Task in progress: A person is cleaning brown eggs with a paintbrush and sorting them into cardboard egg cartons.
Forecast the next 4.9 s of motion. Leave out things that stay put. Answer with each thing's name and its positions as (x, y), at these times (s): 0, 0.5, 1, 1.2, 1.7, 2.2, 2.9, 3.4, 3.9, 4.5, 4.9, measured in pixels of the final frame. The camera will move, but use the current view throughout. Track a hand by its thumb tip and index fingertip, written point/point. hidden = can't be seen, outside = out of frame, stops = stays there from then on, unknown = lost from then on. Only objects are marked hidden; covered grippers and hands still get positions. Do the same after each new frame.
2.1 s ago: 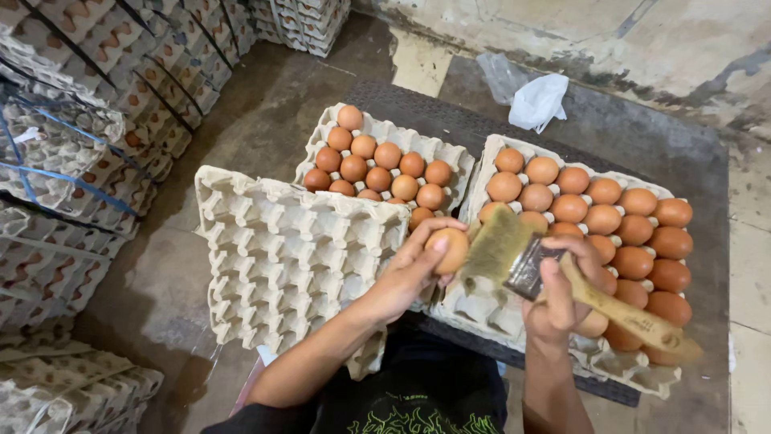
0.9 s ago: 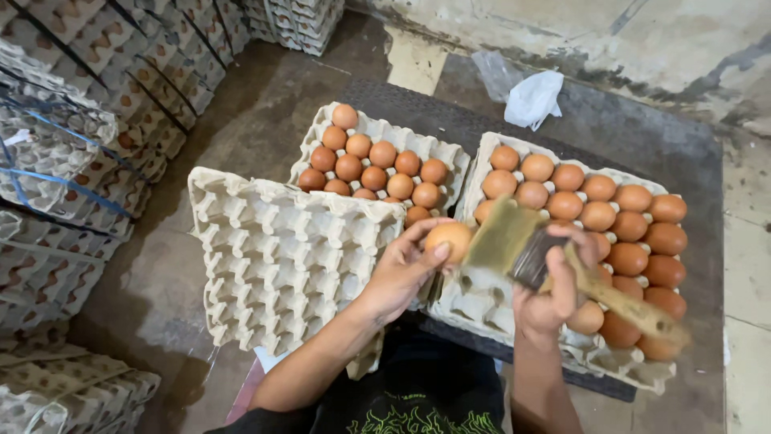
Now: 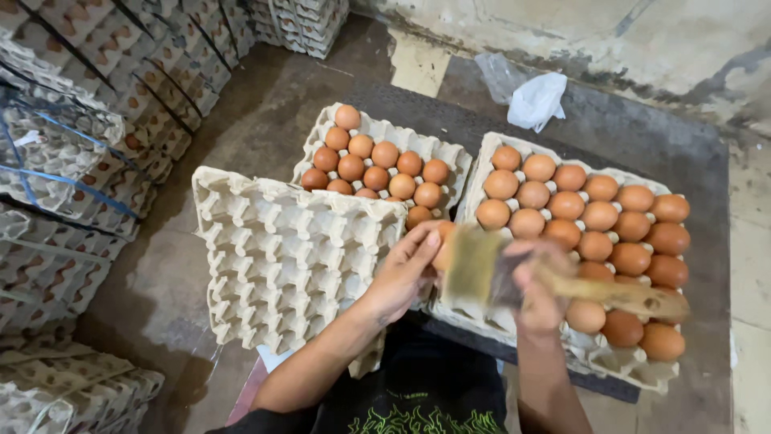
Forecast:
wooden-handled paintbrush: (552, 281) (556, 289) (558, 290) (547, 296) (545, 290) (542, 288) (546, 308) (530, 306) (508, 296) (514, 303) (514, 303)
brown egg: (443, 246) (443, 251) (442, 255) (448, 250) (438, 258) (443, 248) (448, 243) (410, 141) (378, 114) (374, 122) (372, 127)
left hand: (435, 235)/(452, 226) (438, 247)/(448, 231) (444, 266)/(449, 236) (440, 251)/(458, 227) (433, 246)/(459, 229) (429, 236)/(448, 224) (447, 259)/(446, 222) (422, 165)/(414, 112) (371, 117)/(381, 105) (369, 128)/(375, 115) (428, 92)/(429, 68)
right hand: (510, 268)/(502, 252) (517, 279)/(516, 256) (522, 285)/(514, 258) (508, 291)/(502, 267) (509, 276)/(501, 257) (515, 275)/(510, 258) (522, 301)/(515, 279) (497, 282)/(493, 268) (477, 277)/(474, 262) (482, 282)/(477, 267) (481, 282)/(476, 266)

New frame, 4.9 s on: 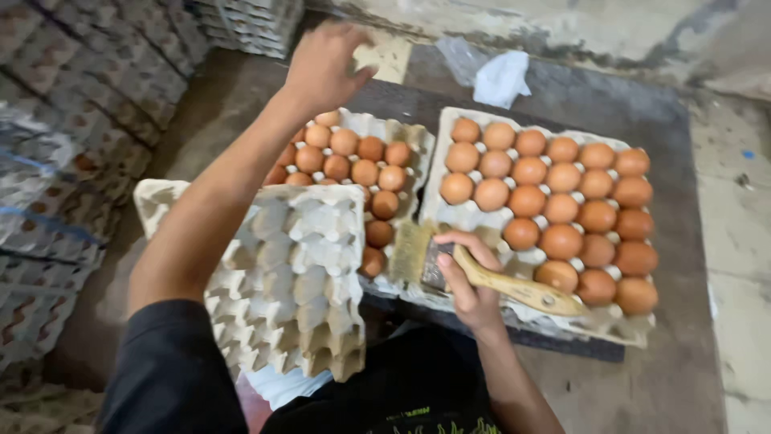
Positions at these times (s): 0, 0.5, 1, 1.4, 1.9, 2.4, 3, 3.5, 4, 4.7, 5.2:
wooden-handled paintbrush: (479, 274) (482, 299) (472, 286) (520, 230) (514, 266) (515, 243) (508, 260) (507, 255) (523, 248) (521, 250) (528, 242)
brown egg: (557, 277) (562, 277) (558, 139) (385, 193) (409, 225) (411, 223) (422, 222) (417, 229) (414, 226) (412, 225) (417, 220)
left hand: (373, 70)/(369, 45) (542, 295)/(575, 265) (548, 158)/(573, 93) (383, 176)/(389, 153) (409, 212)/(428, 200) (408, 212)/(427, 200) (407, 214)/(432, 203) (402, 216)/(427, 203) (421, 225)/(426, 200) (416, 227)/(422, 205) (411, 217)/(427, 206)
right hand: (443, 256)/(438, 241) (438, 272)/(438, 263) (442, 272)/(435, 254) (473, 232)/(468, 200) (488, 261)/(482, 244) (498, 234)/(495, 220) (475, 265)/(470, 245) (481, 251)/(478, 227) (506, 235)/(501, 220) (494, 245)/(490, 221) (509, 226)/(500, 211)

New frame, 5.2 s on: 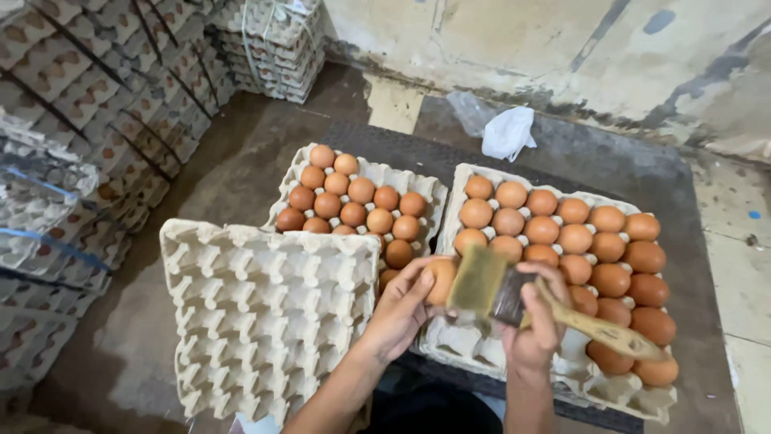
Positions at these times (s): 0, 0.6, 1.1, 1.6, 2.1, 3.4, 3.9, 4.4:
wooden-handled paintbrush: (548, 307) (534, 321) (535, 319) (532, 317) (531, 314) (515, 365) (523, 352) (546, 321)
brown egg: (440, 281) (435, 282) (432, 280) (396, 184) (379, 159) (366, 174) stops
brown egg: (611, 356) (611, 356) (611, 356) (611, 356) (611, 356) hidden (657, 255) (418, 269)
left hand: (431, 275)/(447, 263) (436, 282)/(442, 259) (432, 285)/(439, 260) (412, 202)/(401, 152) (384, 173)/(380, 146) (572, 351)/(591, 353) (629, 247)/(668, 226) (406, 246)/(435, 242)
right hand: (529, 290)/(519, 273) (505, 315)/(502, 291) (503, 317)/(496, 290) (505, 311)/(498, 290) (496, 310)/(487, 289) (470, 367)/(451, 354) (480, 346)/(467, 326) (522, 317)/(517, 290)

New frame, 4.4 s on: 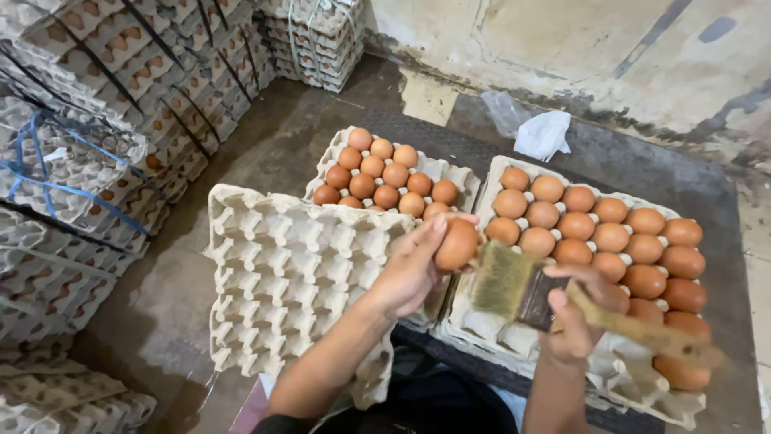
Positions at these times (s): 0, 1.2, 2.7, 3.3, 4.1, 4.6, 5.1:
wooden-handled paintbrush: (578, 306) (572, 315) (572, 287) (554, 312) (566, 315) (596, 317) (590, 330)
brown egg: (455, 244) (465, 271) (463, 262) (456, 265) (463, 249) (463, 256) (463, 257)
left hand: (445, 221)/(473, 221) (458, 252)/(486, 251) (453, 251)/(473, 244) (452, 247)/(474, 242) (456, 250)/(474, 235) (457, 256)/(469, 236) (465, 262)/(464, 232)
right hand: (554, 300)/(550, 275) (543, 300)/(535, 284) (535, 278)/(528, 267) (528, 292)/(524, 273) (521, 301)/(516, 283) (538, 294)/(529, 276) (547, 283)/(546, 281)

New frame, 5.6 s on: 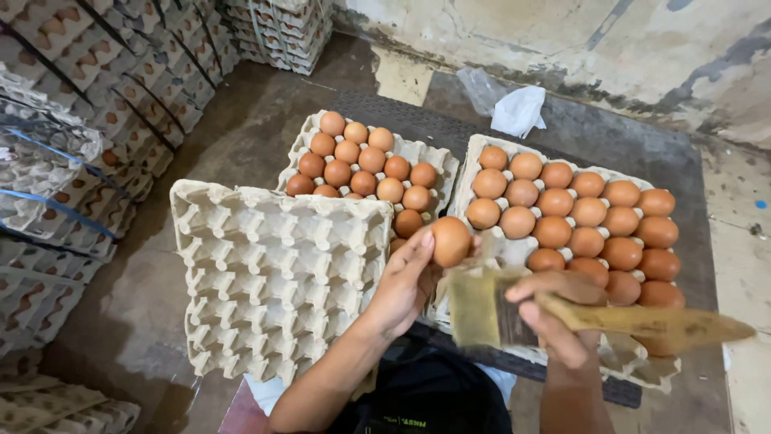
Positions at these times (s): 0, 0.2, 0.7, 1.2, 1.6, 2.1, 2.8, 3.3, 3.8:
wooden-handled paintbrush: (576, 317) (577, 316) (564, 298) (540, 304) (548, 300) (546, 299) (540, 315) (538, 309) (575, 247)
brown egg: (449, 241) (453, 242) (430, 205) (410, 113) (411, 135) (408, 144) stops
brown egg: (660, 341) (660, 341) (660, 341) (660, 341) (660, 341) (660, 341) (660, 330) (703, 321) (429, 180)
left hand: (430, 236)/(450, 219) (433, 242)/(449, 225) (432, 211)/(420, 173) (416, 129)/(412, 101) (406, 139)/(409, 125) (406, 151)/(407, 136) (637, 337)/(665, 317) (679, 322)/(700, 309) (439, 161)/(436, 152)
right hand: (525, 291)/(516, 277) (522, 275)/(522, 262) (516, 272)/(512, 253) (506, 278)/(502, 263) (512, 277)/(509, 261) (515, 277)/(510, 263) (497, 281)/(511, 309) (497, 281)/(497, 271) (535, 232)/(535, 205)

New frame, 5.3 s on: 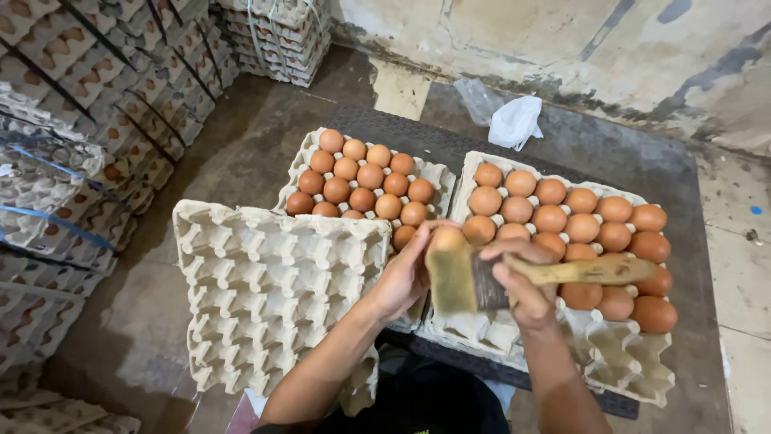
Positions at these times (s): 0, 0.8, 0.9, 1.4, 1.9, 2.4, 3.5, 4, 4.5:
wooden-handled paintbrush: (532, 274) (551, 255) (543, 268) (543, 270) (545, 270) (545, 269) (550, 264) (538, 276) (520, 290)
brown egg: (447, 245) (446, 245) (442, 247) (438, 245) (438, 240) (446, 241) (434, 243) (447, 248) (425, 182)
left hand: (426, 225)/(451, 218) (431, 234)/(445, 220) (434, 238)/(448, 223) (440, 245)/(442, 225) (438, 248)/(442, 221) (436, 239)/(453, 222) (430, 240)/(442, 221) (432, 237)/(452, 224) (437, 189)/(424, 152)
right hand: (505, 265)/(500, 242) (523, 247)/(516, 229) (527, 249)/(521, 234) (524, 255)/(517, 237) (514, 259)/(504, 241) (513, 260)/(503, 244) (522, 251)/(506, 235) (504, 269)/(493, 249) (477, 292)/(464, 280)

